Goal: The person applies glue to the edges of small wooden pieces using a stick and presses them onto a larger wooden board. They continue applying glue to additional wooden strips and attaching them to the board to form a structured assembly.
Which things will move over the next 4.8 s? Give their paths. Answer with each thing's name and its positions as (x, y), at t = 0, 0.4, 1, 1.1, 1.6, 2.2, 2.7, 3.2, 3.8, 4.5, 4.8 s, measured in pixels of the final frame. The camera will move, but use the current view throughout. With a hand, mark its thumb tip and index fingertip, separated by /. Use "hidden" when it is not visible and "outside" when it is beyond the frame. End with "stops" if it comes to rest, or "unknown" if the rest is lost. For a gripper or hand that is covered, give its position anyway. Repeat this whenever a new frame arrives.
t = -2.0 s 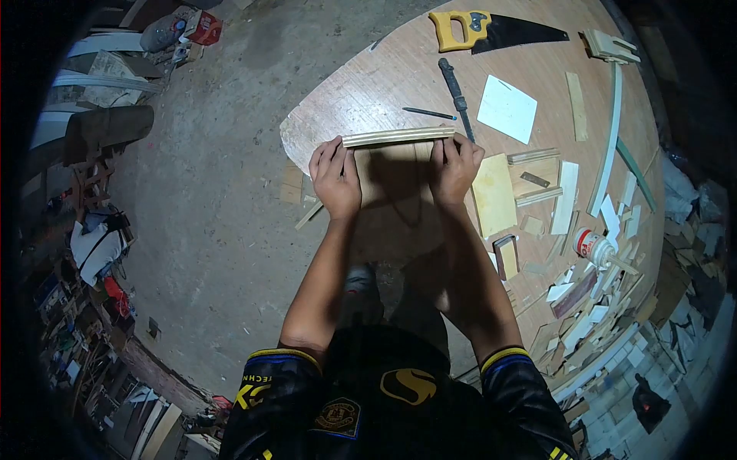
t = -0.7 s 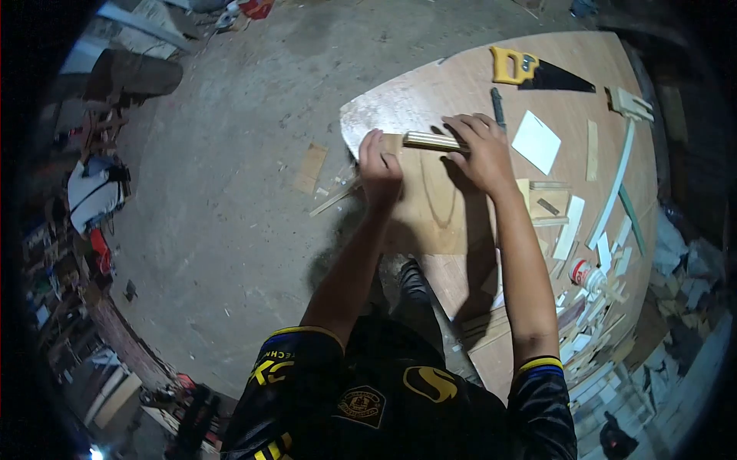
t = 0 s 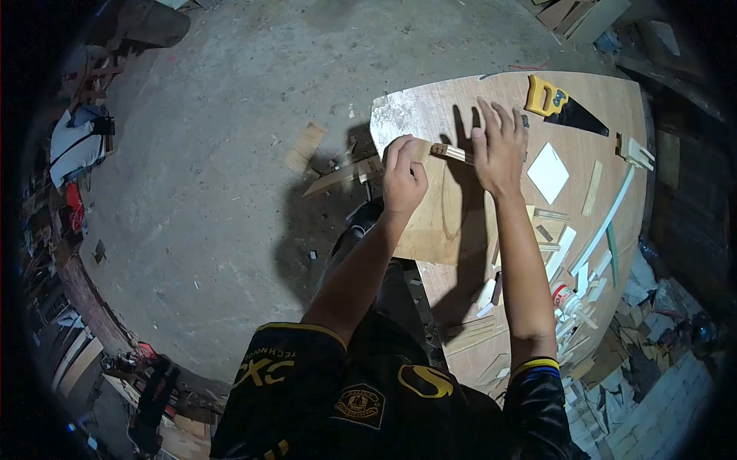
bundle of plywood strips: (473, 333) (473, 333) (473, 333) (473, 333) (473, 333) (473, 333) (473, 333) (493, 342) (487, 363) (494, 337) (489, 317)
stack of plywood strips: (456, 154) (453, 153) (451, 153) (474, 157) stops
left hand: (411, 160)/(414, 138) (411, 161)/(415, 139) (410, 161)/(416, 140) (410, 161)/(417, 141) (417, 161)/(424, 143) (463, 277)/(471, 269) (469, 335)/(475, 325) (464, 354)/(466, 340) (493, 375)/(499, 347) (477, 351)/(476, 330) (425, 267)/(423, 257)
right hand: (476, 130)/(484, 102) (463, 129)/(469, 104) (463, 128)/(473, 103) (479, 126)/(493, 100) (576, 276)/(576, 254) (477, 337)/(486, 345) (474, 330)/(505, 330) (484, 344)/(513, 334) (493, 365)/(519, 345) (483, 344)/(512, 328) (480, 325)/(507, 308)

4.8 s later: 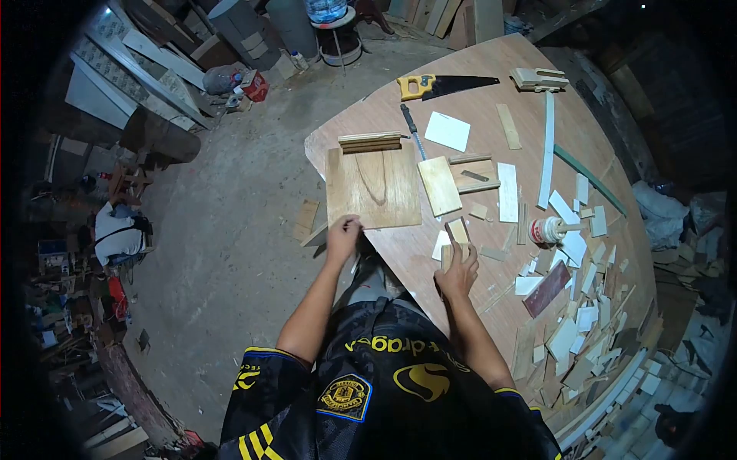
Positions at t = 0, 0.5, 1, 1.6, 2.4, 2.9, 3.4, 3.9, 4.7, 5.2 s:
bundle of plywood strips: (447, 260) hidden hidden hidden hidden hidden hidden (456, 266) (466, 280) (470, 278)
left hand: (357, 222)/(357, 218) (324, 153)/(322, 153) (337, 140)/(333, 149) (338, 137)/(336, 149) (339, 137)/(333, 154) (338, 135)/(334, 153) (320, 141)/(321, 151) (411, 218)/(414, 214) (433, 273)/(432, 264) (470, 258)/(476, 259)
right hand: (444, 272)/(458, 242) (412, 155)/(415, 143) (404, 149)/(404, 141) (403, 151)/(402, 146) (402, 152)/(403, 145) (402, 152)/(403, 143) (437, 156)/(439, 142) (448, 264)/(469, 254) (465, 293)/(472, 274) (480, 303)/(472, 278)

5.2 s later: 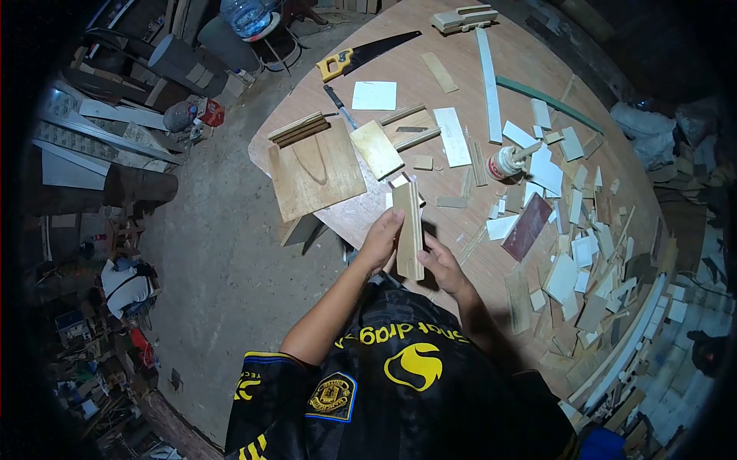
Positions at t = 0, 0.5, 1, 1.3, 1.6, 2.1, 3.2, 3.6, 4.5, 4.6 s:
bundle of plywood strips: (408, 230) (393, 232) (390, 215) (387, 218) (376, 223) (326, 221) (329, 203) (340, 201) (371, 205) (365, 224)
sanding block: (402, 182) (402, 182) (402, 182) (402, 182) (402, 182) (402, 182) (410, 183) (411, 187) (360, 238) (373, 192)
left hand: (398, 209)/(413, 208) (383, 205)/(393, 201) (367, 211)/(380, 202) (324, 197)/(338, 194) (343, 208)/(357, 200) (308, 204)/(325, 202) (324, 180)/(348, 189) (324, 185)/(371, 182) (355, 193)/(372, 205) (356, 193)/(373, 207)
right hand: (418, 253)/(409, 229) (408, 230)/(404, 222) (386, 247)/(392, 218) (423, 231)/(375, 222) (411, 226)/(361, 229) (348, 237)/(340, 236) (404, 191)/(417, 167) (408, 189)/(415, 170) (366, 255)/(348, 230) (368, 231)/(356, 202)

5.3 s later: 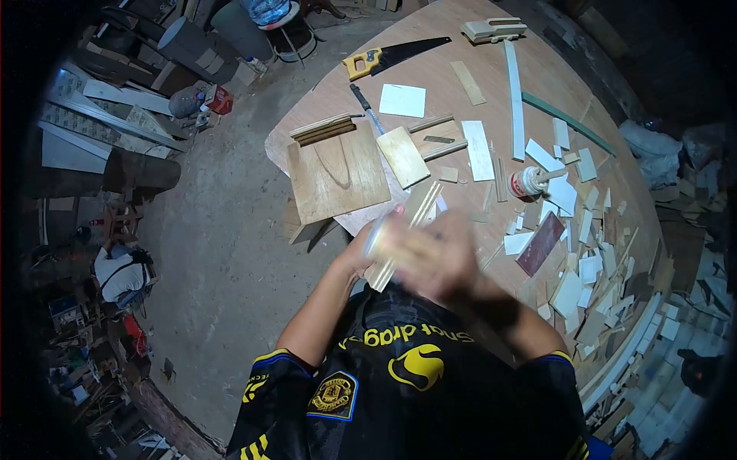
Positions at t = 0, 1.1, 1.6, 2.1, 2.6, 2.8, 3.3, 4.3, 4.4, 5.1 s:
bundle of plywood strips: (405, 230) (395, 239) (388, 216) (404, 220) (497, 199) (507, 190) (526, 163) (511, 155) (511, 155) (505, 158)
sanding block: (401, 245) (434, 179) (452, 240) (458, 248) stops
wooden glue stick: (553, 175) (553, 175) (553, 175) (555, 175) (548, 180) (554, 177) (559, 174) (578, 184) (579, 189) (551, 205)
left hand: (397, 208)/(412, 225) (395, 215)/(406, 232) (382, 196)/(395, 213) (401, 200)/(414, 218) (498, 179)/(499, 196) (508, 170)/(510, 187) (526, 146)/(530, 163) (507, 137)/(517, 152) (508, 138)/(516, 154) (503, 137)/(513, 164)
right hand: (405, 271)/(393, 240) (437, 208)/(437, 180) (450, 249)/(459, 226) (549, 175)/(567, 171) (553, 179)/(554, 179) (558, 176)/(559, 176) (563, 172)/(562, 171) (599, 190)/(598, 188) (607, 201)/(601, 199) (593, 245)/(587, 234)

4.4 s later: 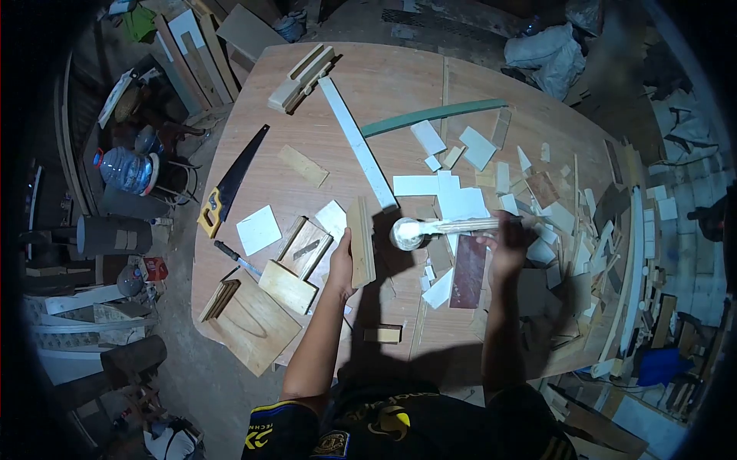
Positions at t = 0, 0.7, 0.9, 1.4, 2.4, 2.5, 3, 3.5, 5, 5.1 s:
bundle of plywood strips: (360, 242) (318, 307) (304, 329) (276, 371) (265, 397) (265, 398) (274, 393) (269, 407) (262, 390) (262, 391)
wooden glue stick: (456, 227) (384, 350) (358, 407) outside outside outside outside outside outside outside
left hand: (346, 227)/(367, 235) (300, 292)/(331, 305) (284, 313)/(316, 320) (252, 362)/(286, 364) (244, 388)/(274, 390) (245, 389)/(273, 390) (250, 381)/(277, 379) (244, 389)/(274, 405) (239, 379)/(270, 382) (239, 381)/(270, 383)
right hand: (497, 218)/(491, 214) (476, 328)/(464, 318) (464, 372)/(452, 358) (404, 435)/(397, 427) outside outside/(349, 459) (375, 436)/(355, 432) (378, 431)/(359, 428) (365, 439)/(343, 441) (364, 439)/(340, 441)

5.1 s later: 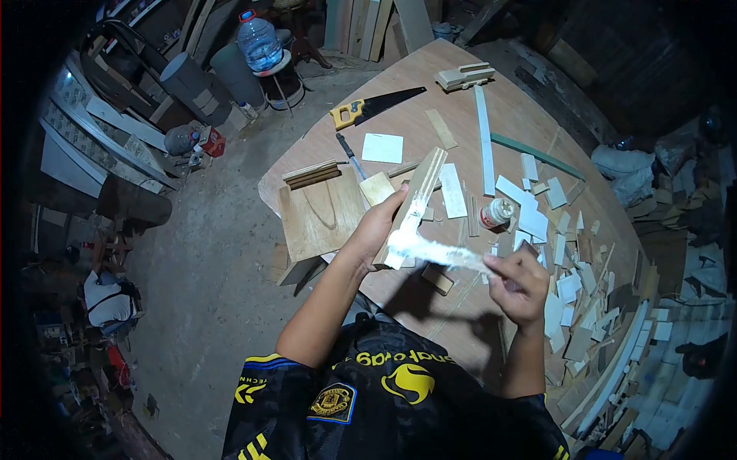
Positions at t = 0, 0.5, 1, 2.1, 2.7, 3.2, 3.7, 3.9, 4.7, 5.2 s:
bundle of plywood strips: (412, 208) (414, 213) (413, 215) (418, 226) (421, 228) (421, 231) (418, 228) (420, 228) (424, 228) (427, 232)
wooden glue stick: (443, 253) (444, 255) (455, 243) (467, 231) (494, 198) (506, 193) (499, 210) (495, 206) (495, 203) (521, 197)
left hand: (406, 185)/(425, 205) (408, 184)/(426, 205) (409, 184)/(430, 203) (418, 194)/(435, 214) (425, 191)/(437, 217) (424, 196)/(437, 216) (426, 194)/(440, 218) (426, 195)/(439, 219) (429, 195)/(440, 220) (435, 198)/(443, 222)
right hand: (493, 277)/(492, 255) (498, 276)/(497, 255) (506, 264)/(506, 244) (517, 257)/(519, 235) (526, 242)/(531, 220) (533, 241)/(540, 218) (529, 251)/(537, 230) (524, 251)/(530, 229) (526, 246)/(531, 224) (538, 237)/(543, 219)

